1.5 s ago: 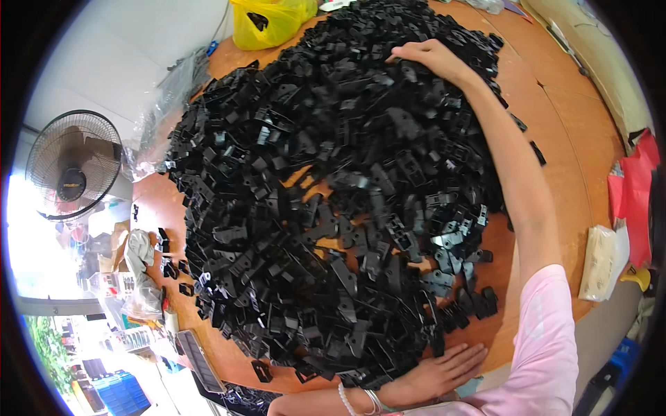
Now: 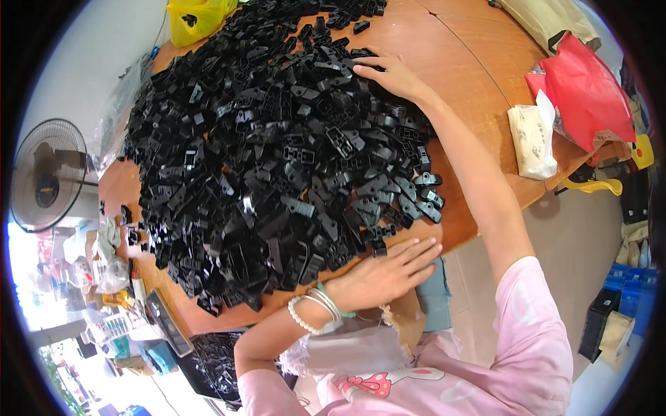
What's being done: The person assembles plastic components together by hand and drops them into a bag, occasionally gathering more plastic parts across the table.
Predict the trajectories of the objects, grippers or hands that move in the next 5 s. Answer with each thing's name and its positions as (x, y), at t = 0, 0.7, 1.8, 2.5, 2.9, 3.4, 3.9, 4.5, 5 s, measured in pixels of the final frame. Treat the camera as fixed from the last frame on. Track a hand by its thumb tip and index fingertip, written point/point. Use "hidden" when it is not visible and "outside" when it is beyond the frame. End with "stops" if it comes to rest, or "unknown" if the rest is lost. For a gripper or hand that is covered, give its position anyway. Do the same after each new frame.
pile of black plastic parts: (276, 161) (256, 161) stops
black plastic clip half: hidden hidden hidden (299, 284) (331, 309) (336, 298) (332, 298) hidden hidden
black plastic clip half: hidden (376, 243) (364, 253) (358, 267) (362, 266) (347, 290) (349, 281) hidden hidden
left hand: (402, 281)/(431, 263) (386, 299)/(393, 282) (335, 252)/(321, 242) (314, 284)/(283, 283) (345, 309)/(322, 301) (346, 304)/(335, 287) (341, 303)/(335, 285) (333, 309)/(320, 305) (340, 288)/(327, 284)
right hand: (355, 70)/(353, 60) (387, 256)/(374, 250) (355, 255)/(344, 240) (347, 267)/(334, 255) (354, 267)/(338, 257) (355, 293)/(345, 279) (357, 294)/(344, 285) (363, 313)/(352, 307) (367, 260)/(355, 251)

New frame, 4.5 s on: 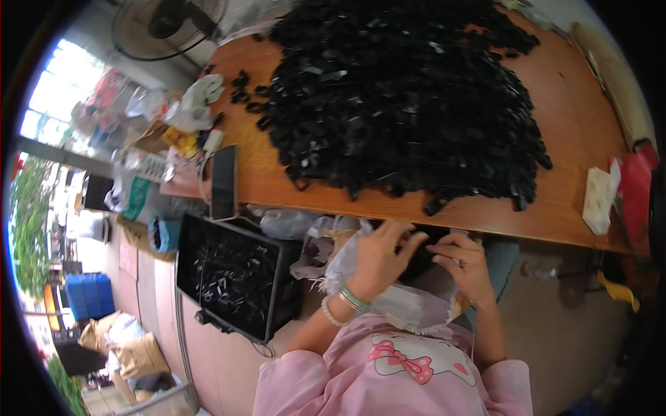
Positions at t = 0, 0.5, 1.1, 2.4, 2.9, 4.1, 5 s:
black plastic clip half: hidden (455, 203) (443, 228) hidden hidden hidden hidden
left hand: (418, 238)/(410, 228) (431, 225)/(425, 212) (433, 241)/(433, 219) (466, 166)/(476, 158) (421, 237)/(416, 214) (379, 170)/(382, 160) (393, 220)/(398, 208)
right hand: (437, 257)/(433, 247) (462, 213)/(463, 196) (440, 239)/(438, 220) (451, 205)/(461, 189) (457, 226)/(463, 209) (404, 195)/(405, 173) (447, 192)/(447, 173)

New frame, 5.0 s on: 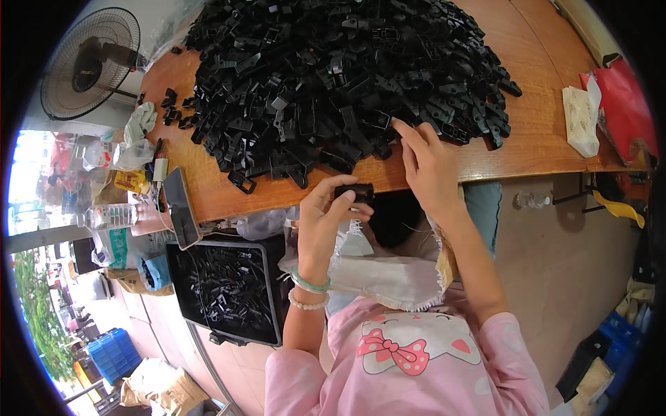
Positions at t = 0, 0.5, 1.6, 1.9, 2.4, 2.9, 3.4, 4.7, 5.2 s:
black plastic clip half: (354, 193) (372, 194) hidden hidden hidden hidden hidden hidden hidden
black plastic clip half: (383, 125) (393, 191) hidden hidden hidden hidden hidden hidden hidden
black plastic clip half: (337, 161) (337, 161) (337, 161) (348, 175) (368, 201) (374, 204) (381, 209) hidden hidden
black plastic clip half: hidden (380, 148) (380, 148) (384, 145) (395, 181) (390, 201) (397, 206) hidden hidden
black plastic clip half: hidden hidden hidden hidden hidden hidden hidden (364, 198) (380, 200)
black plastic clip half: hidden hidden hidden hidden hidden hidden hidden (383, 196) (397, 190)
left hand: (351, 196)/(354, 182) (379, 204)/(374, 182) (364, 189)/(351, 185) (351, 161)/(344, 168) (371, 209)/(361, 188) (381, 215)/(378, 190) (376, 204)/(370, 188) (367, 209)/(366, 184) (383, 211)/(382, 184)
right hand: (402, 149)/(396, 129) (397, 198)/(395, 178) (391, 203)/(387, 186) (387, 154)/(392, 135) (415, 180)/(412, 164) (401, 210)/(395, 203) (409, 211)/(404, 191) (389, 203)/(385, 190) (397, 206)/(394, 175)

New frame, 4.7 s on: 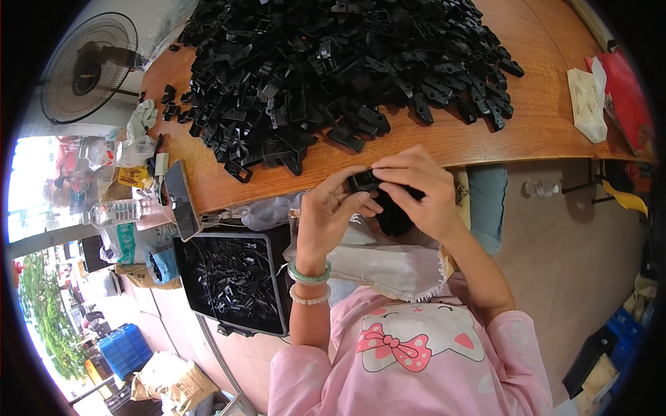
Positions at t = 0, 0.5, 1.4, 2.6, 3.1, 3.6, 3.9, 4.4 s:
black plastic clip half: (361, 183) (376, 184) hidden hidden hidden hidden hidden hidden
black plastic clip half: (379, 180) (393, 174) hidden hidden hidden hidden hidden hidden
black plastic clip half: hidden hidden (334, 126) (391, 172) (386, 191) hidden hidden hidden
black plastic clip half: (421, 109) (421, 109) (433, 108) (416, 157) (406, 186) hidden hidden hidden
black plastic clip half: hidden hidden hidden hidden hidden (356, 145) (373, 162) (384, 177)
black plastic clip half: hidden hidden hidden hidden hidden (431, 105) (437, 134) (399, 167)
left hand: (364, 193)/(363, 169) (380, 196)/(378, 167) (339, 115)/(329, 120) (403, 183)/(400, 163) (397, 190)/(384, 170) (346, 153)/(346, 134) (362, 163)/(361, 153) (391, 186)/(389, 159)
right hand: (385, 187)/(380, 174) (394, 190)/(389, 158) (437, 121)/(426, 105) (433, 152)/(424, 144) (412, 192)/(408, 175) (430, 120)/(430, 103) (424, 141)/(433, 124) (412, 180)/(404, 160)

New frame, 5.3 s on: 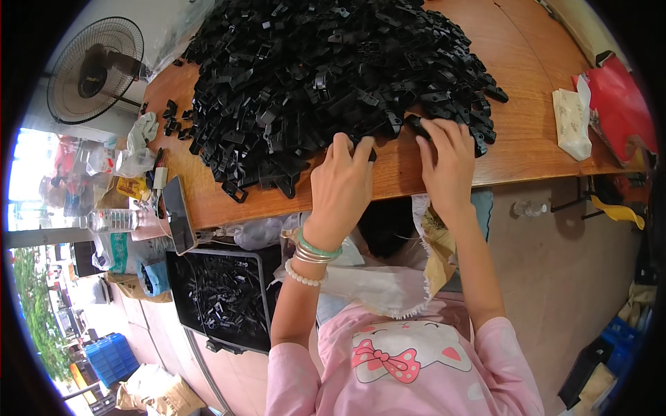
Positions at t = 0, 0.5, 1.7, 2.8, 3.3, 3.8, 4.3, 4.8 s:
black plastic clip half: (362, 149) (336, 162) (366, 204) hidden hidden hidden hidden hidden
black plastic clip half: (418, 127) (424, 134) (382, 201) hidden hidden hidden hidden hidden
black plastic clip half: hidden hidden (340, 163) (314, 172) (345, 182) (361, 194) (366, 201) (371, 206)
black plastic clip half: hidden hidden hidden hidden hidden (454, 132) (421, 148) (389, 201)
black plastic clip half: hidden hidden hidden (357, 160) (369, 160) (377, 161) stops
left hand: (365, 165)/(364, 145) (350, 171)/(332, 172) (378, 213)/(370, 191) (312, 184)/(308, 179) (347, 194)/(340, 192) (360, 202)/(348, 208) (374, 209)/(368, 192) (387, 212)/(383, 192)
right hand: (418, 146)/(418, 132) (427, 151)/(431, 131) (390, 211)/(386, 196) (361, 173)/(354, 153) (380, 177)/(366, 151) (456, 143)/(463, 129) (432, 156)/(421, 135) (398, 212)/(387, 186)

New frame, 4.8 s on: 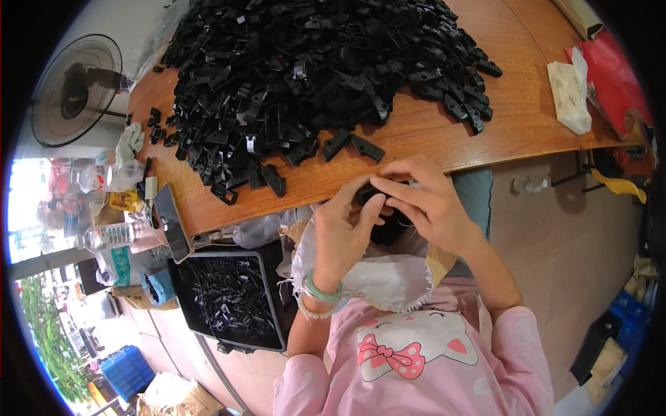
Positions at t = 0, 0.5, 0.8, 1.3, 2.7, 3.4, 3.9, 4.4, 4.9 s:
black plastic clip half: (365, 196) (387, 193) hidden hidden hidden hidden hidden hidden hidden
black plastic clip half: (383, 189) (404, 190) hidden hidden hidden hidden hidden hidden hidden
black plastic clip half: (367, 148) (367, 148) (367, 150) (377, 168) hidden hidden hidden hidden hidden
black plastic clip half: (473, 120) (473, 120) (475, 118) (453, 135) hidden hidden hidden hidden hidden
black plastic clip half: (336, 145) (336, 145) (336, 145) (336, 145) (342, 141) (382, 189) (384, 190) hidden hidden
black plastic clip half: hidden hidden hidden (436, 119) (435, 120) (406, 182) (407, 188) hidden hidden
left hand: (382, 201)/(377, 180) (390, 199)/(383, 177) (361, 161)/(357, 164) (379, 183)/(369, 169) (327, 151)/(329, 144) (390, 199)/(381, 176) (395, 200)/(384, 179) (346, 117)/(353, 123) (353, 139)/(342, 136)
right hand: (394, 200)/(379, 174) (410, 191)/(409, 157) (474, 129)/(481, 114) (460, 146)/(460, 129) (450, 132)/(442, 111) (415, 188)/(409, 170) (411, 192)/(407, 178) (397, 127)/(387, 98) (395, 150)/(397, 130)

